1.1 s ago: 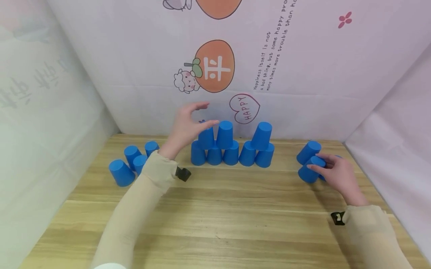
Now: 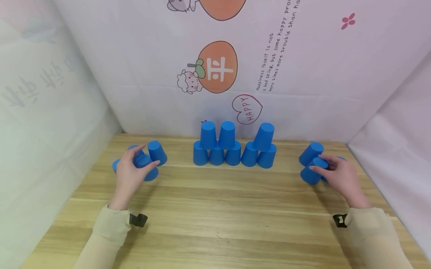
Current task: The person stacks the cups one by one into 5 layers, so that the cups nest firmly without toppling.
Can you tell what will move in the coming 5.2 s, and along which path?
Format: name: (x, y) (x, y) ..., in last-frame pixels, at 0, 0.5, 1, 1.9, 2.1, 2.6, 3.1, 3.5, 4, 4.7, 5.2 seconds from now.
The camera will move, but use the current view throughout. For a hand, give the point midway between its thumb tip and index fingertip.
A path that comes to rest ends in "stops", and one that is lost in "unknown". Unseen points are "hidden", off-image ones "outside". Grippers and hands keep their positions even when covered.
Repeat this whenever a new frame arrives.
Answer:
blue plastic cup: (313, 171) (313, 172) (307, 160) (263, 145) (258, 131) (252, 117) (247, 132) stops
right hand: (320, 162) (321, 162) (317, 153) (274, 139) (269, 126) (262, 109) (253, 124) (251, 127) (253, 123) (302, 122) (332, 140)

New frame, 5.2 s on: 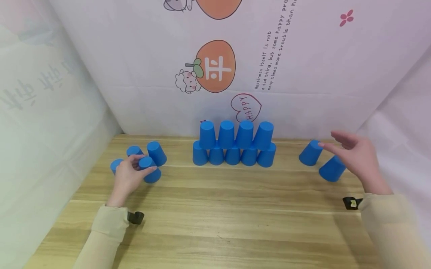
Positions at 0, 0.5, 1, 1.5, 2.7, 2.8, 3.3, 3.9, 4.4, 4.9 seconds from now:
blue plastic cup: (150, 170) (150, 170) (150, 170) (150, 170) (214, 161) (217, 157) (216, 118) (219, 113) stops
left hand: (154, 161) (153, 161) (154, 162) (154, 162) (222, 154) (225, 150) (223, 108) (224, 101) (220, 102) (181, 115)
right hand: (332, 138) (343, 156) (344, 161) stops

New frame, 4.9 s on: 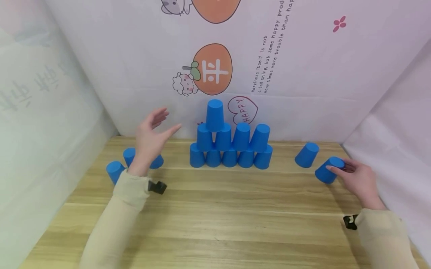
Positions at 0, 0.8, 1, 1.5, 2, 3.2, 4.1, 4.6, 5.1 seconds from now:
blue plastic cup: (329, 170) (328, 171) (324, 171) (313, 153) (294, 132) (258, 113) stops
blue plastic cup: (114, 172) (114, 172) (119, 175) (119, 175) (119, 175) (125, 176) (187, 147) (209, 129) (225, 95)
left hand: (178, 116) (118, 157) (119, 162) (121, 165) (121, 165) (127, 167) (193, 140) (219, 121) (226, 85)
right hand: (340, 164) (338, 165) (334, 163) (325, 147) (306, 124) (265, 102) (262, 104) (263, 106) (268, 107)

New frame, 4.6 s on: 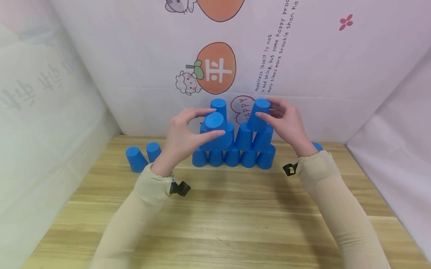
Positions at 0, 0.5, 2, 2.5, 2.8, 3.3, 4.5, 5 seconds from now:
blue plastic cup: (213, 129) (229, 94) (238, 114) stops
blue plastic cup: (317, 147) (317, 147) (317, 147) (313, 154) (314, 155) (313, 142) (285, 89) (261, 84)
blue plastic cup: (154, 151) (154, 151) (154, 151) (154, 151) (154, 151) (154, 151) (165, 154) (166, 155)
left hand: (222, 121) (230, 84) (247, 97) (214, 90) (183, 105) (159, 137) (167, 154) (169, 156)
right hand: (267, 106) (272, 107) (318, 147) (313, 156) (315, 157) (313, 145) (283, 91) (264, 85)

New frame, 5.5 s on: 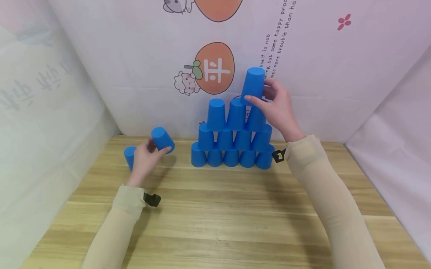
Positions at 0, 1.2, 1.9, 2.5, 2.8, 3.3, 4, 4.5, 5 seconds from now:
blue plastic cup: (163, 140) (221, 79) (230, 87) stops
blue plastic cup: (130, 157) (130, 157) (130, 157) (130, 157) (130, 157) (134, 158) (142, 136) (171, 90) (214, 42)
left hand: (168, 142) (224, 83) (228, 88) (172, 105) (139, 133) (139, 159) (150, 137) (180, 94) (221, 50)

